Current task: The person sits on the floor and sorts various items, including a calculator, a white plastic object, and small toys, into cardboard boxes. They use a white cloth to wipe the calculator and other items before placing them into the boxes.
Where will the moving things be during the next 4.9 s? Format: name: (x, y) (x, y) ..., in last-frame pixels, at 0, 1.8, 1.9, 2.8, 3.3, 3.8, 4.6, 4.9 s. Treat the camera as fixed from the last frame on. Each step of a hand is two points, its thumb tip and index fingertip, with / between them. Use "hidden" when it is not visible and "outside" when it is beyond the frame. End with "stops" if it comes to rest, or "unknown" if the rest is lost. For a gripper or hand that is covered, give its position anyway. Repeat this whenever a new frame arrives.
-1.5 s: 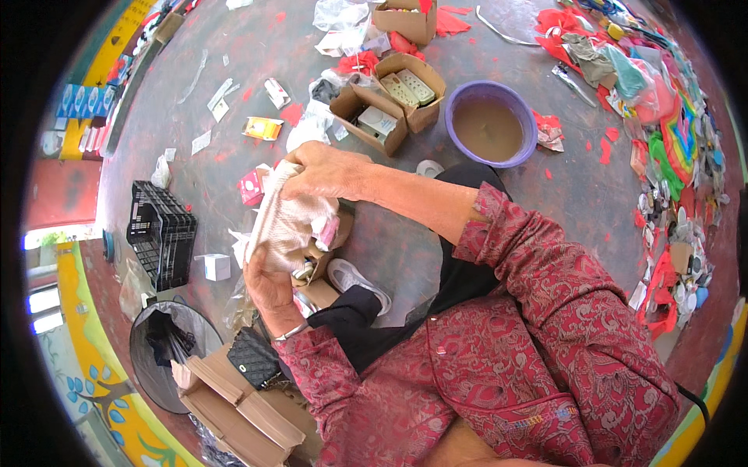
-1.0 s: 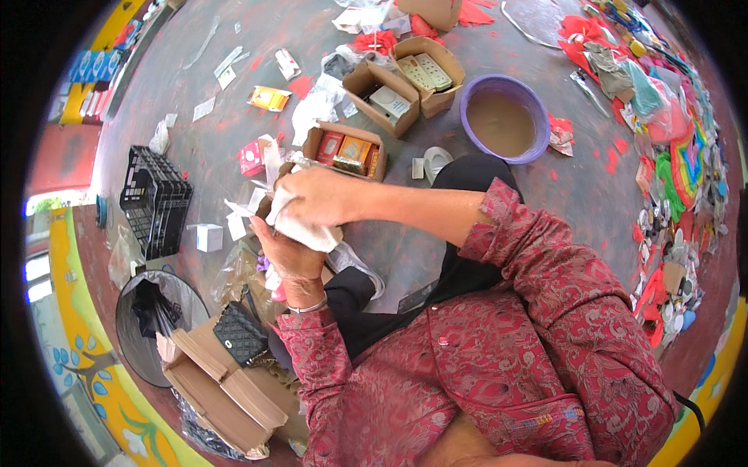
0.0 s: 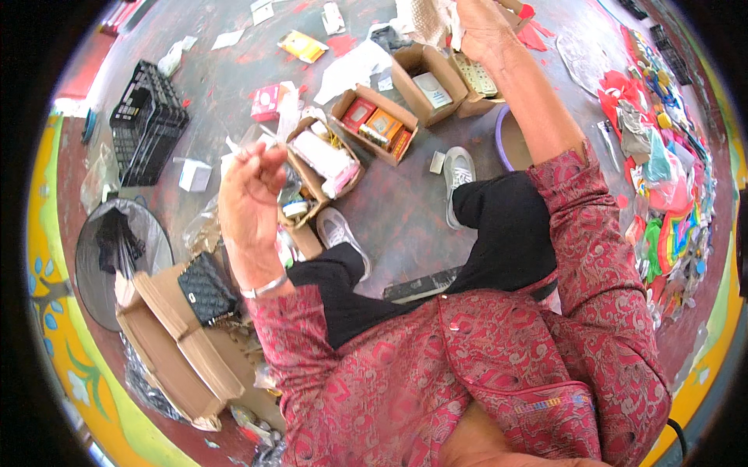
white cloth: (427, 21) hidden hidden hidden (429, 116) (418, 111) (402, 104) (410, 127)
small shiny blister pack: (374, 137) (374, 137) (374, 137) (374, 137) (374, 137) (368, 136) (374, 80) (378, 97)
left hand: (251, 163)/(257, 147) (361, 185)/(364, 183) (361, 187)/(364, 184) (369, 189)/(371, 188) (406, 197)/(409, 193) (415, 227)/(413, 216) stops
right hand: outside (426, 129)/(426, 130) (424, 127)/(425, 128) (439, 128)/(433, 117) (407, 96)/(399, 93) (382, 138)/(380, 132) (381, 86)/(389, 88) (390, 107)/(395, 102)

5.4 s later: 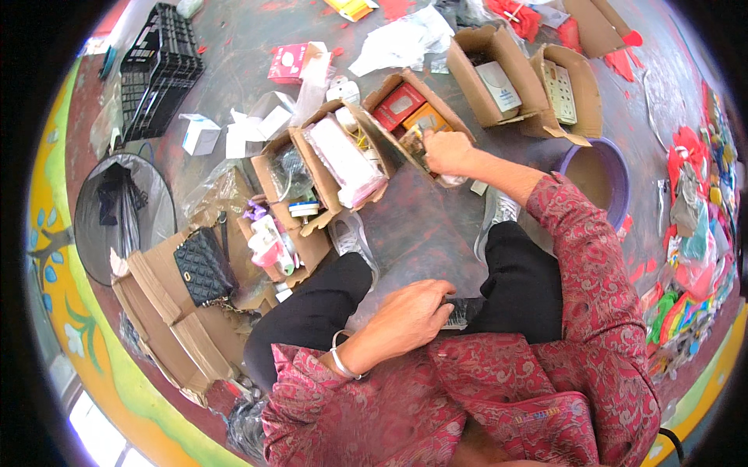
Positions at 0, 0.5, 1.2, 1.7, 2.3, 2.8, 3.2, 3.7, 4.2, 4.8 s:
white cloth: (452, 179) (450, 177) (389, 174) (390, 156) (415, 187) (383, 196) (360, 219) (328, 213) (352, 210) (405, 308)
pink phone case in plastic packaging: (344, 160) (344, 160) (343, 158) (358, 133) (341, 144) (351, 151) (319, 164) (299, 172) (285, 174) (294, 182)
left hand: (448, 307)/(449, 289) (451, 308)/(450, 289) (443, 325)/(443, 308) (432, 328)/(429, 310) (446, 325)/(447, 304) (436, 332)/(435, 308) (436, 331)/(438, 309) (447, 324)/(456, 295) (438, 328)/(442, 302) (259, 245)/(265, 173)
right hand: (430, 155)/(437, 141) (429, 157)/(433, 154) (341, 168)/(369, 142) (357, 146)/(362, 138) (350, 157)/(342, 151) (349, 181)/(364, 145) (325, 198)/(329, 152) (296, 198)/(304, 176) (289, 195)/(290, 175) (325, 283)/(346, 194)

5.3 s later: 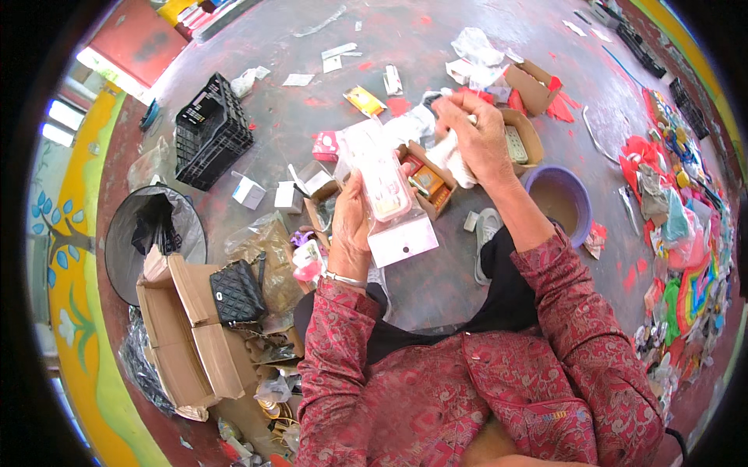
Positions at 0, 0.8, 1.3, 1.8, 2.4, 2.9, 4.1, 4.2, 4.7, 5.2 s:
white cloth: (452, 158) (418, 189) (422, 135) (427, 154) (469, 167) (444, 173) (441, 184) (441, 186) (435, 195) (428, 204)
pink phone case in plastic packaging: (382, 184) (392, 221) (397, 182) (422, 175) (279, 178) (345, 143) (292, 385) (292, 380) (265, 336) (255, 312)
left hand: (356, 164)/(387, 151) (364, 195)/(394, 195) (383, 183)/(403, 187) (408, 182)/(419, 179) (318, 191)/(300, 197) (360, 180)/(338, 181) (301, 383)/(310, 385) (300, 377)/(308, 382) (271, 338)/(275, 337) (256, 316)/(264, 311)
right hand: (437, 117)/(434, 113) (388, 164)/(388, 161) (428, 103)/(428, 101) (413, 126)/(410, 115) (427, 137)/(431, 155) (400, 146)/(390, 145) (403, 158)/(400, 165) (403, 161)/(402, 166) (401, 173)/(401, 177) (395, 183)/(395, 186)

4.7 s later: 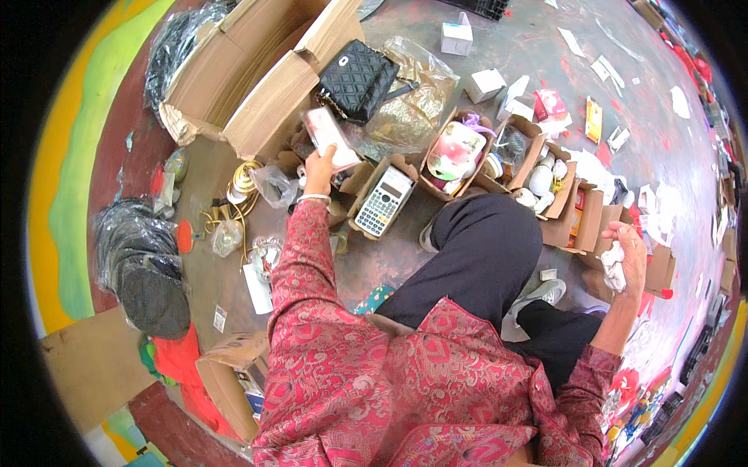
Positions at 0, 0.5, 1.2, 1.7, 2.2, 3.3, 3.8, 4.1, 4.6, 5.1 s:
white cloth: (614, 265) (605, 261) (598, 262) (596, 262) (595, 260) (609, 233) (625, 209) (620, 238) (620, 220) (625, 208)
pink phone case in plastic packaging: (330, 138) (353, 112) (311, 167) (333, 153) (335, 153) hidden hidden hidden hidden hidden
left hand: (334, 147)/(335, 148) (352, 116)/(360, 121) (312, 172)/(320, 175) (334, 151)/(334, 162) (345, 178)/(343, 175) (627, 194)/(623, 212) (618, 217)/(617, 208) (627, 224)/(625, 224) (620, 188)/(629, 204) (628, 204)/(641, 240)
right hand: (622, 227)/(613, 224) (611, 223)/(603, 221) (604, 224)/(595, 222) (599, 222)/(591, 222) (600, 222)/(591, 221) (630, 222)/(633, 214) (643, 220)/(639, 214) (646, 229)/(635, 233) (642, 220)/(652, 226) (616, 213)/(618, 208)

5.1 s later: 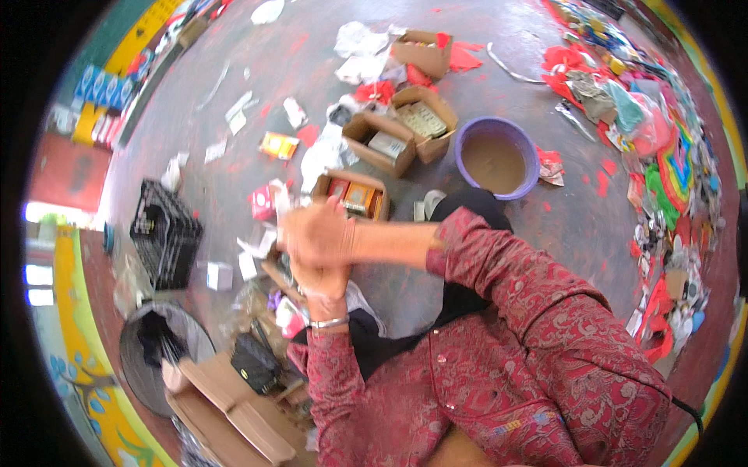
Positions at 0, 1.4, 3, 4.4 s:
white cloth: (286, 237) (431, 175) (439, 163) (396, 161)
cardboard box holding a white carton: (380, 144) (381, 138) (356, 158) (356, 158)
cardboard box of power strips: (423, 120) (423, 120) (426, 120) (369, 127)
left hand: (278, 242)/(317, 202) (308, 247)/(319, 238) (340, 245)/(347, 244) (348, 248)/(354, 249)
right hand: (294, 245)/(294, 232) (403, 156)/(411, 169) (439, 138)/(435, 146) (394, 143)/(394, 145)

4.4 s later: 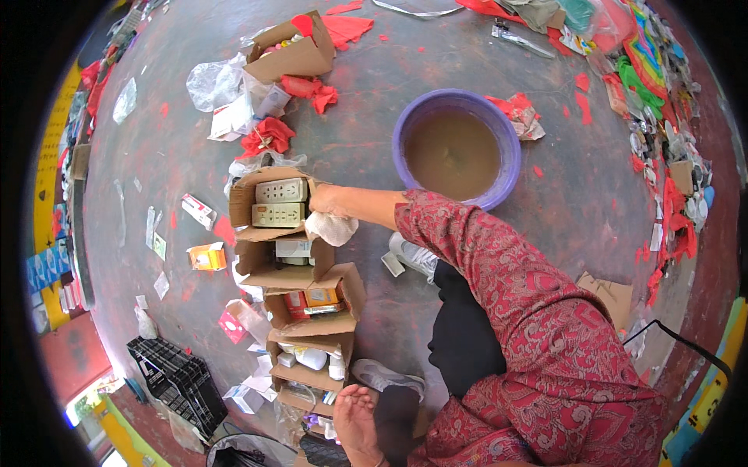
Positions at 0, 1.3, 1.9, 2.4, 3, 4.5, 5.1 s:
white cloth: (332, 226) (351, 91) (394, 222) (339, 414) (344, 386) (406, 373) (337, 389)
left hand: (346, 397)/(352, 388) (343, 371)/(355, 366) (368, 392)/(373, 380) (318, 423)/(308, 393) (339, 398)/(334, 381) (396, 374)/(398, 357) (307, 387)/(321, 380)
right hand: (315, 207)/(318, 206) (330, 80)/(326, 78) (343, 206)/(359, 215) (300, 433)/(286, 415) (549, 312)/(552, 308) (514, 293)/(520, 290) (483, 273)/(489, 270)

